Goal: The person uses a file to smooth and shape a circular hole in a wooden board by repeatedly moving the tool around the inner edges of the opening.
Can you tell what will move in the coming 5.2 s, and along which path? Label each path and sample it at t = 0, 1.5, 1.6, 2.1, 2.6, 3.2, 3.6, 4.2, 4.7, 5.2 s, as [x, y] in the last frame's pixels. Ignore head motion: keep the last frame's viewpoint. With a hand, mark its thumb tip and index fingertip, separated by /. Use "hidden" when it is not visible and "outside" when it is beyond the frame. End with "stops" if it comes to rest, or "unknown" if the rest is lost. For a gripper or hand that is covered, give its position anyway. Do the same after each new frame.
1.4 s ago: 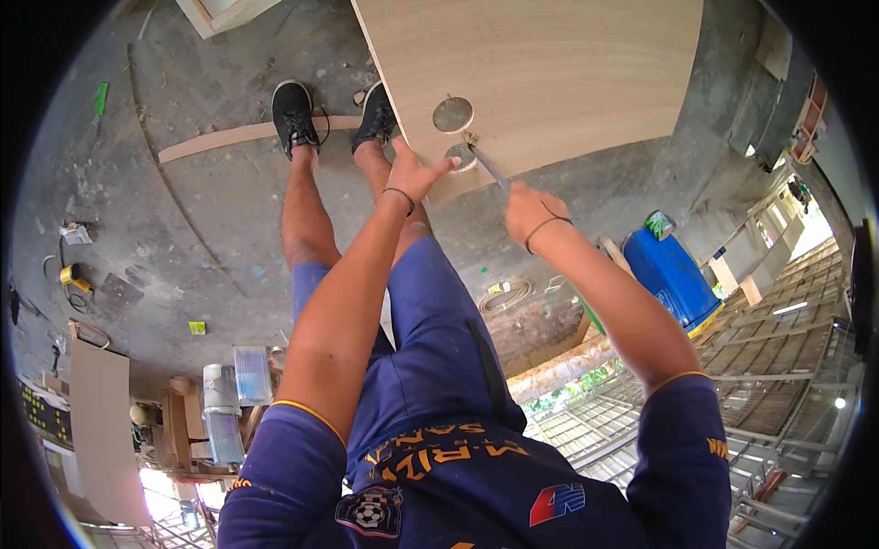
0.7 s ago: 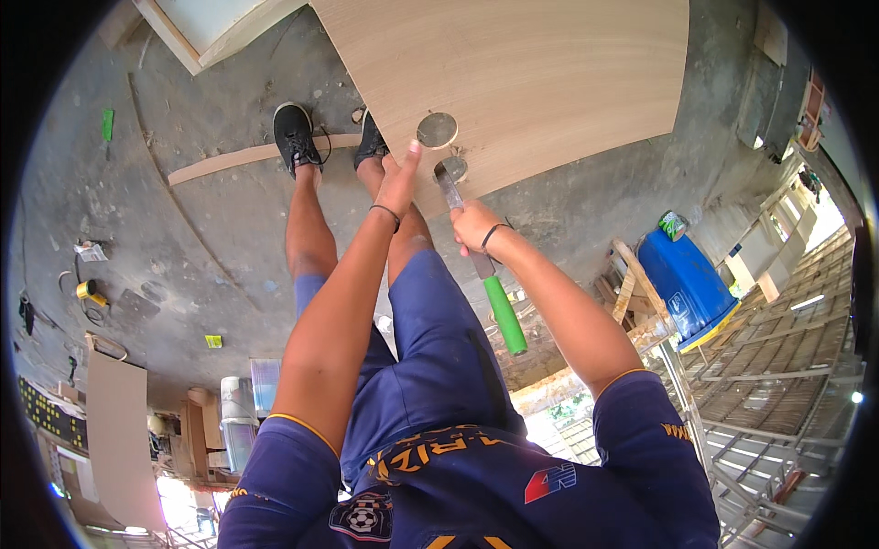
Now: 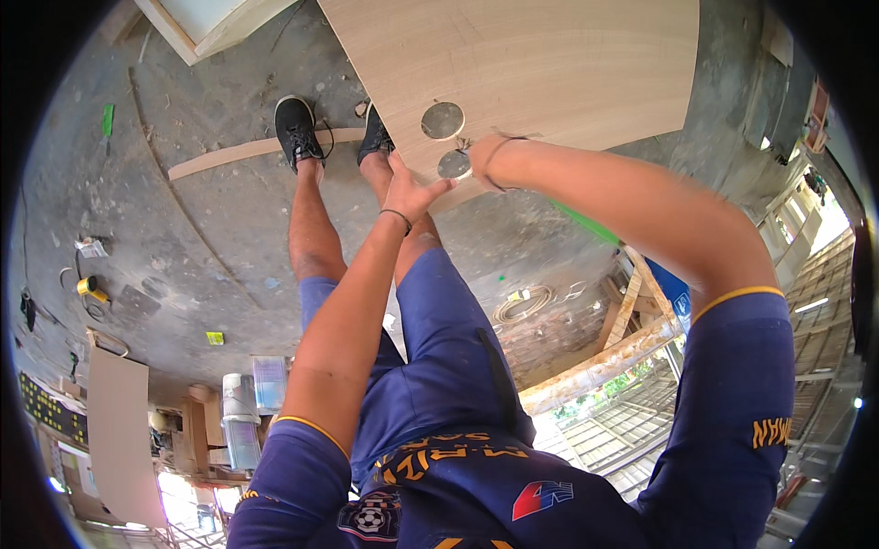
metal file with green handle: [538, 194] [470, 241] [443, 245] [443, 257] [455, 265] [441, 262] [446, 243] [480, 293] [468, 305] [475, 302]
left hand: [454, 186]/[407, 141] [387, 121]/[377, 137] [376, 118]/[368, 139] [371, 111]/[376, 132] [390, 118]/[379, 136] [392, 121]/[377, 137] unknown
right hand: [502, 183]/[502, 177] [452, 182]/[448, 188] [424, 189]/[423, 194] [422, 214]/[421, 221] [441, 210]/[447, 205] [429, 215]/[434, 197] [443, 219]/[444, 208] [473, 294]/[478, 276] [464, 299]/[466, 289] [471, 293]/[472, 281]

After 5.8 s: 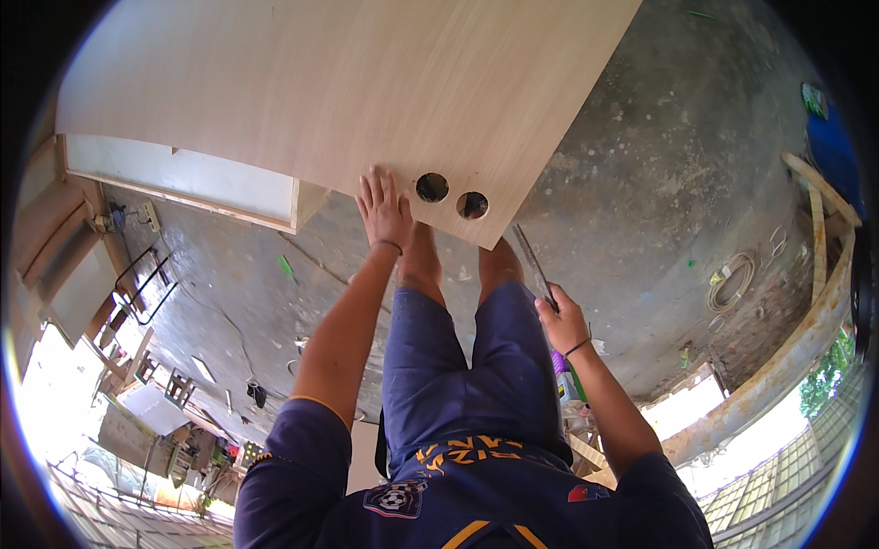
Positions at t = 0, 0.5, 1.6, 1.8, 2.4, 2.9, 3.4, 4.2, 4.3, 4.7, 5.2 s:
metal file with green handle: [552, 302] [527, 293] [495, 294] [489, 285] [443, 234] [446, 237] [441, 236] [433, 236] [441, 240] stops
left hand: [401, 195]/[390, 172] [379, 222]/[375, 220] [369, 177]/[401, 164] [368, 173]/[396, 159] [367, 175]/[391, 160] [369, 173]/[391, 161] [365, 173]/[388, 158] [361, 172]/[388, 155] [366, 173]/[396, 156] [354, 197]/[388, 182] [402, 190]/[394, 180]
right hand: [540, 301]/[543, 286] [518, 291]/[514, 267] [486, 298]/[494, 282] [479, 288]/[485, 270] [438, 231]/[443, 216] [440, 235]/[444, 220] [437, 233]/[439, 217] [429, 231]/[431, 213] [435, 237]/[439, 224] stops

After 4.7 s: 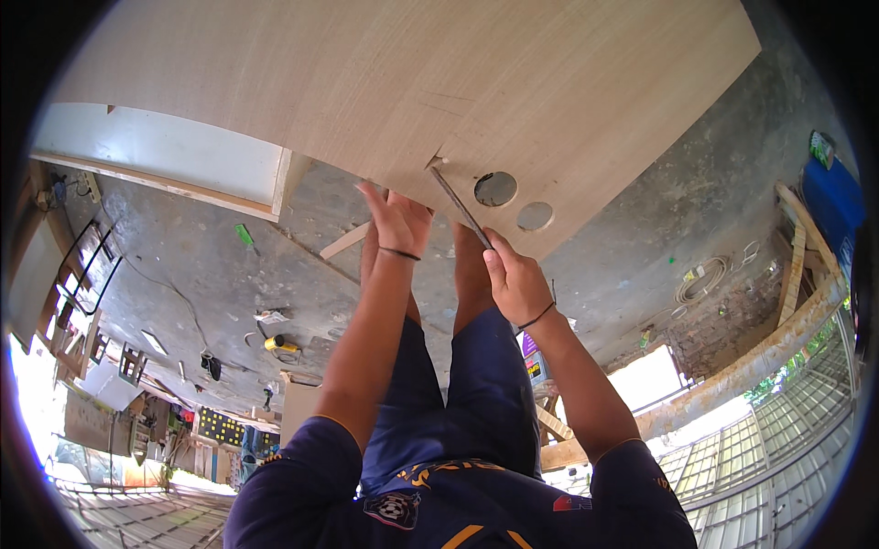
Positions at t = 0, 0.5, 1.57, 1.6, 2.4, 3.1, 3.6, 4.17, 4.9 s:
metal file with green handle: [494, 255] [496, 250] [513, 253] [513, 251] [543, 230] [581, 198] [594, 164] [565, 89] [570, 122]
left hand: [370, 179]/[410, 157] [447, 181]/[421, 157] [450, 187]/[417, 165] [450, 188]/[416, 167] [442, 179]/[426, 165] [481, 183]/[447, 167] [478, 174]/[445, 168] [480, 161]/[426, 178] [429, 153]/[412, 151]
right hand: [490, 253]/[488, 231] [490, 249]/[490, 227] [503, 247]/[500, 227] [505, 248]/[502, 230] [526, 227]/[525, 207] [547, 195]/[541, 169] [531, 167]/[530, 143] [514, 135]/[508, 119] [513, 153]/[493, 135]

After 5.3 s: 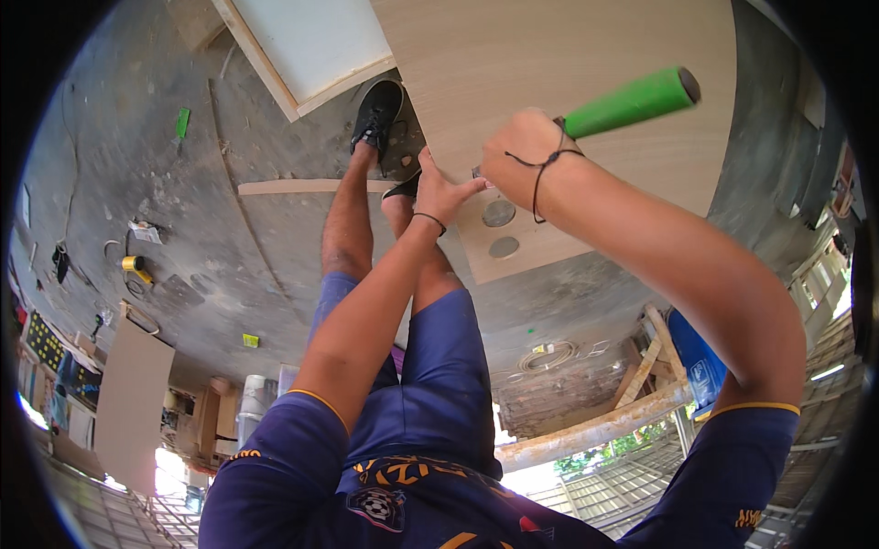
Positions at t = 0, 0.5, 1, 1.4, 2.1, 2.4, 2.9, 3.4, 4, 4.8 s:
metal file with green handle: [549, 135] [570, 122] [607, 170] [601, 184] [588, 218] [569, 237] [555, 247] [518, 265] [509, 273] [477, 285]
left hand: [489, 182]/[436, 145] [488, 178]/[435, 149] [491, 175]/[433, 145] [483, 172]/[426, 142] [493, 169]/[414, 139] [486, 164]/[410, 138] [489, 173]/[409, 150] [455, 148]/[418, 145] [435, 129]/[405, 125] [433, 128]/[410, 127]
right hand: [519, 168]/[523, 170] [526, 154]/[541, 151] [546, 172]/[550, 162] [535, 177]/[542, 168] [554, 199]/[557, 189] [537, 204]/[539, 199] [538, 223]/[538, 220] [509, 240]/[504, 250] [508, 267]/[511, 257] [478, 240]/[470, 249]

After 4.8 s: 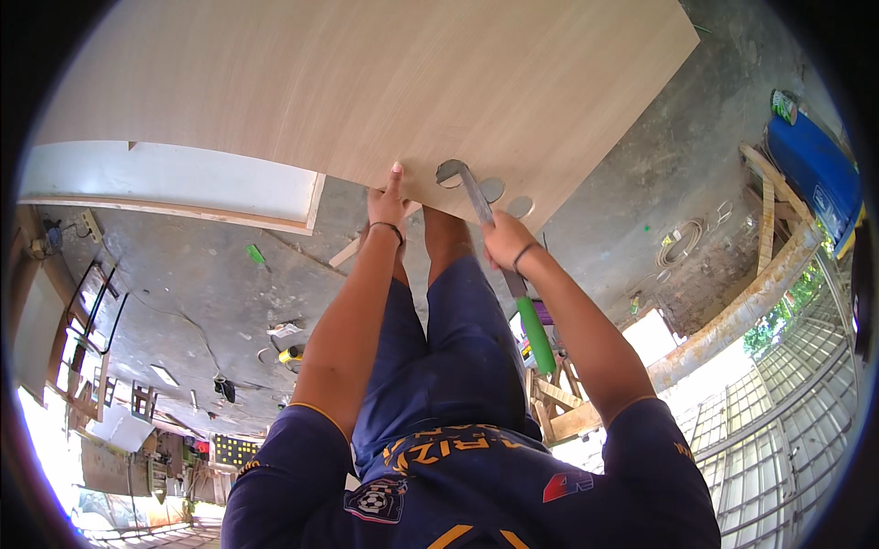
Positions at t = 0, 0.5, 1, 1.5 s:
metal file with green handle: [504, 257] [448, 274] [435, 278] [435, 266]
left hand: [397, 164]/[390, 166] [375, 162]/[374, 168] stops
right hand: [482, 223]/[484, 232] [436, 222]/[435, 233] [433, 216]/[425, 219] [427, 208]/[443, 200]

